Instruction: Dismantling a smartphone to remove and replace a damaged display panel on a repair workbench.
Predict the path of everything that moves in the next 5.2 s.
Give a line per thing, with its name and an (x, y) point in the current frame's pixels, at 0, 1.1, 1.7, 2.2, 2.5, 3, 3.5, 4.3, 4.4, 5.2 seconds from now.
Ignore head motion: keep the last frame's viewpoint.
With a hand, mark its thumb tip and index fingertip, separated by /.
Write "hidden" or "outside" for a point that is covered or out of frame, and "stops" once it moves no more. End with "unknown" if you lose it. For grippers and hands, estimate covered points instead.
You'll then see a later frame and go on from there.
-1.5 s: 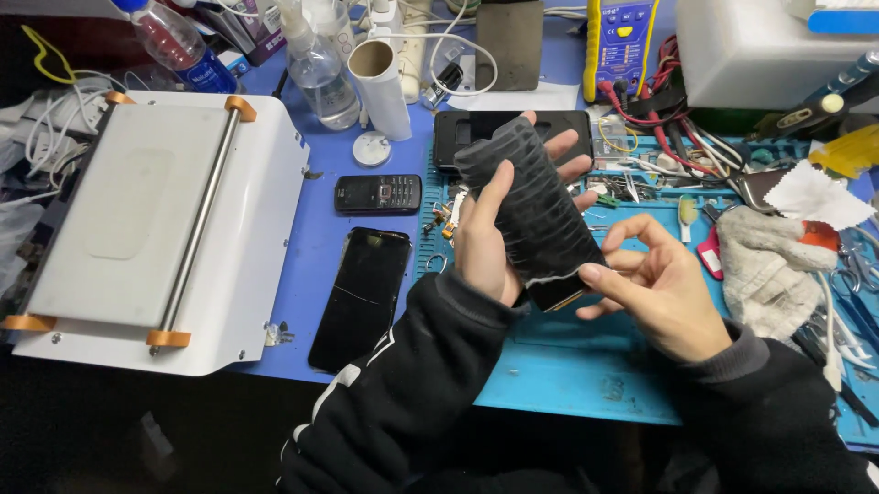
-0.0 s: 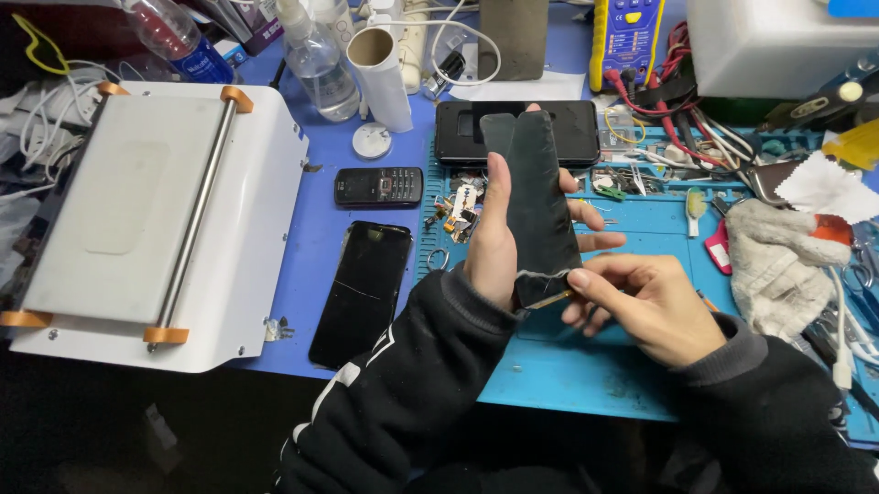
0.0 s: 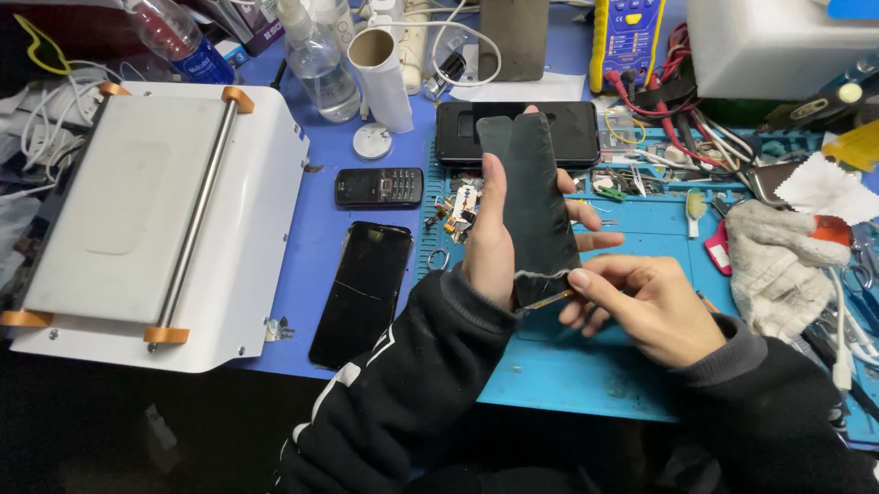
smartphone display panel with wrinkled film: (533, 210) (526, 209) (527, 209) (526, 205) (529, 207) (521, 211) (522, 222) (523, 203) stops
left hand: (476, 158)/(565, 186) (458, 158)/(562, 185) (460, 158)/(567, 183) (460, 161)/(545, 131) (460, 166)/(572, 188) (450, 174)/(556, 191) (461, 171)/(542, 144) (461, 151)/(546, 119) (457, 148)/(541, 116) (450, 150)/(535, 115)
right hand: (581, 280)/(564, 290) (578, 272)/(559, 288) (582, 272)/(562, 280) (582, 275)/(565, 283) (585, 280)/(571, 284) (611, 258)/(603, 293) (576, 292)/(574, 300) (578, 273)/(571, 284) (584, 266)/(568, 276) (585, 265)/(570, 275)

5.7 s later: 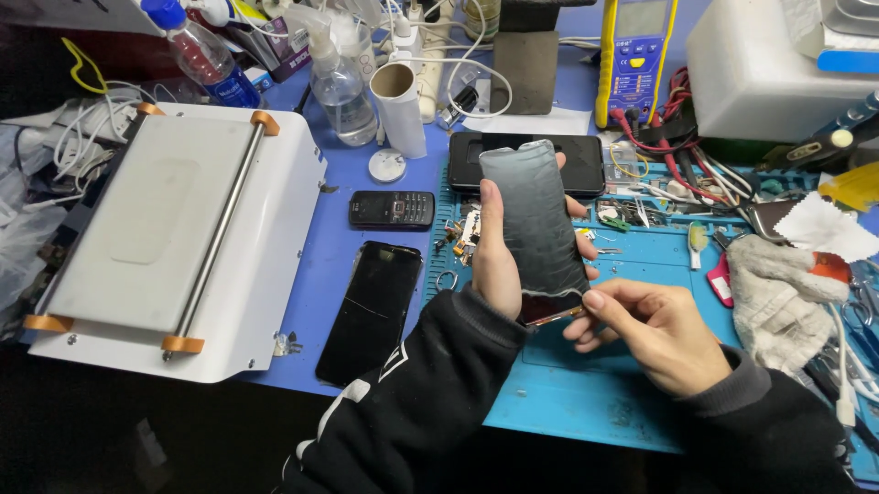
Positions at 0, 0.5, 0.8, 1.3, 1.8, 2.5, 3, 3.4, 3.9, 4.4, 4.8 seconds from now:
left hand: (477, 180)/(558, 156) (486, 179)/(564, 159) (488, 180)/(566, 165) (482, 181)/(561, 165) (482, 181)/(562, 165) (484, 178)/(569, 169) (491, 179)/(575, 175) (494, 181)/(576, 177) (494, 180)/(572, 175) stops
right hand: (595, 299)/(576, 307) (594, 298)/(576, 309) (586, 305)/(579, 315) (591, 302)/(579, 312) (596, 293)/(581, 313) (599, 298)/(588, 322) (595, 300)/(586, 332) (587, 309)/(578, 331) (584, 311)/(575, 333) (583, 311)/(576, 330) (587, 307)/(577, 318)

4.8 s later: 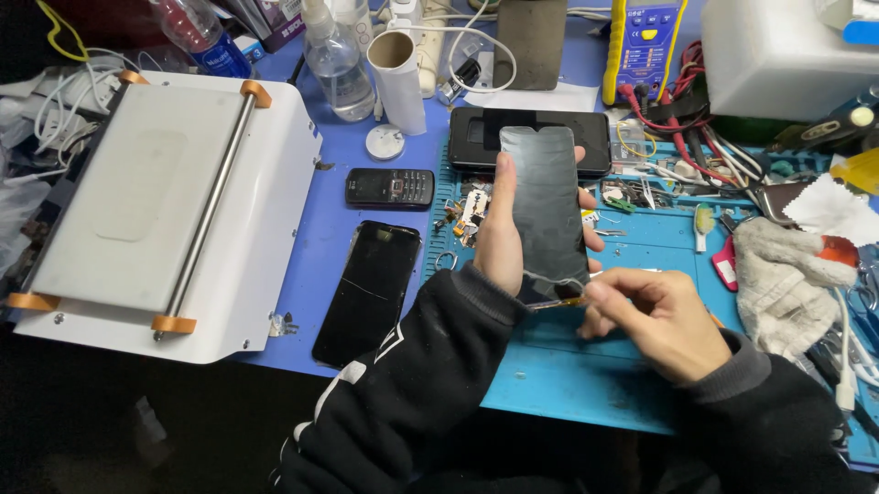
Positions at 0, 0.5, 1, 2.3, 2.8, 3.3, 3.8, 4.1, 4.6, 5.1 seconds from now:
left hand: (498, 154)/(579, 151) (492, 153)/(575, 144) (494, 165)/(588, 202) (491, 172)/(576, 199) (494, 172)/(583, 208) (493, 170)/(583, 205) (485, 167)/(575, 202) (483, 171)/(565, 193) (502, 195)/(568, 205) (517, 191)/(582, 170)
right hand: (594, 290)/(582, 301) (597, 287)/(581, 297) (593, 292)/(578, 296) (592, 292)/(581, 312) (589, 292)/(578, 312) (587, 296)/(577, 303) (619, 263)/(596, 270) (583, 277)/(580, 261) (576, 281)/(587, 274) (595, 280)/(610, 278)

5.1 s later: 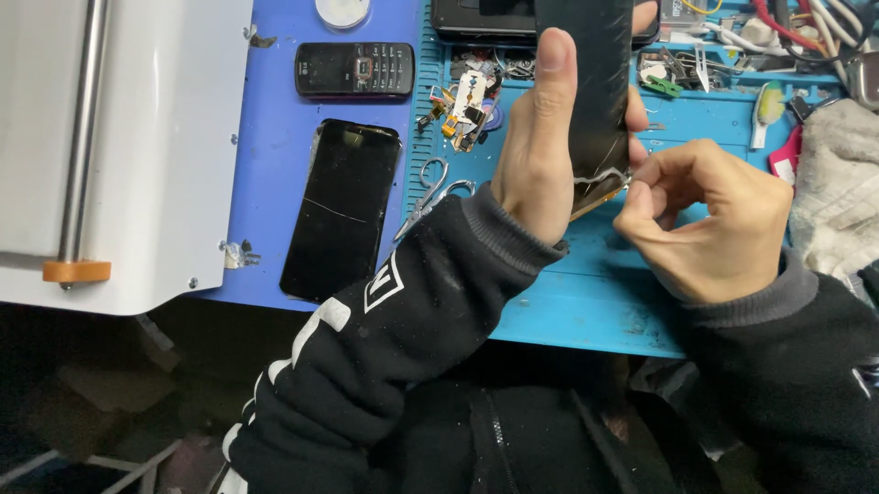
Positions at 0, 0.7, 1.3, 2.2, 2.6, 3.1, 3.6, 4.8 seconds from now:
smartphone display panel with wrinkled film: (596, 77) (597, 76) (572, 77) (569, 59) (576, 58) (606, 57) stops
left hand: (538, 50)/(640, 10) (541, 40)/(641, 5) (506, 25)/(622, 14) (548, 35)/(617, 8) (591, 39)/outside (633, 72)/(659, 45) (622, 60)/(658, 51) (613, 57)/(659, 49)
right hand: (632, 182)/(653, 180) (641, 185)/(649, 179) (653, 167)/(648, 159) (628, 159)/(639, 150) (629, 159)/(652, 158) (632, 163)/(656, 153) (636, 168)/(657, 161) (643, 160)/(674, 158)

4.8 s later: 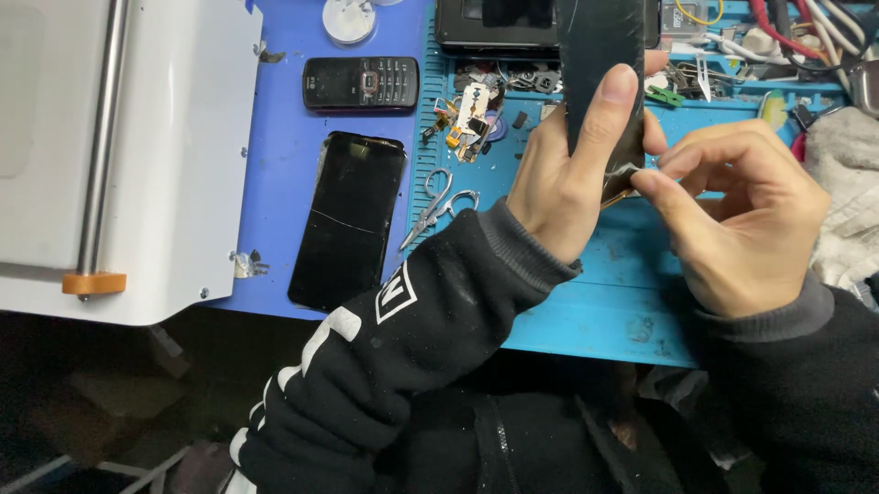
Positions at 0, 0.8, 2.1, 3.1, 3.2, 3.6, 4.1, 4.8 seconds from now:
smartphone display panel with wrinkled film: (603, 80) (601, 72) (614, 64) (605, 75) (599, 73) (604, 72) (602, 94) (606, 94)
left hand: (611, 81)/(657, 70) (607, 67)/(658, 77) (622, 67)/(643, 127) (612, 64)/(677, 71) (596, 51)/(669, 85) (590, 39)/(664, 100) (611, 58)/(658, 108) (620, 66)/(654, 110)
right hand: (643, 175)/(673, 174) (663, 170)/(704, 145) (646, 173)/(646, 158) (645, 189)/(662, 178) (643, 192)/(660, 185) (656, 202)/(660, 190) (648, 195)/(697, 175) (637, 230)/(632, 199)

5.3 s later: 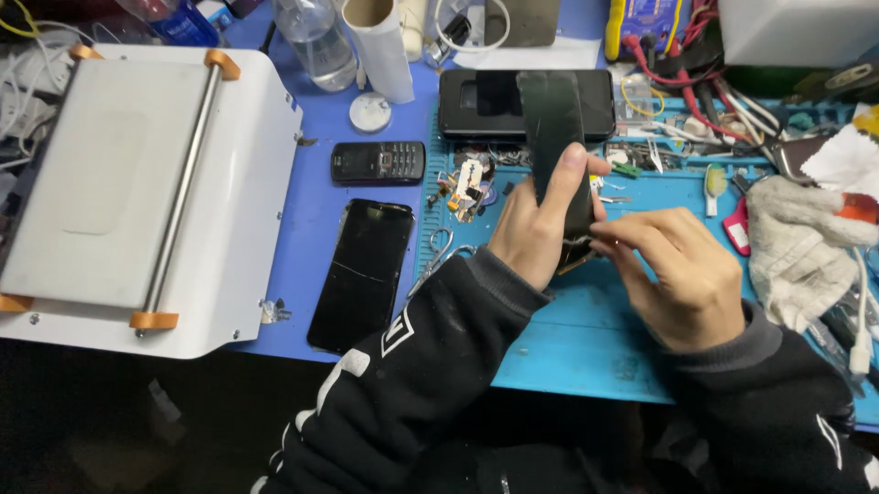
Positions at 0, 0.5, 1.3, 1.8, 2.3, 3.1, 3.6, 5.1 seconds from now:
left hand: (570, 152)/(604, 176) (555, 146)/(604, 164) (551, 142)/(601, 161) (579, 159)/(608, 178) (576, 156)/(601, 178) (585, 161)/(604, 180) (589, 169)/(600, 158) (591, 173)/(605, 170)
right hand: (609, 247)/(603, 224) (598, 239)/(609, 227) (604, 245)/(619, 235) (593, 258)/(614, 241) (604, 241)/(618, 242) (603, 253)/(623, 239) (611, 238)/(608, 218) (604, 246)/(620, 237)

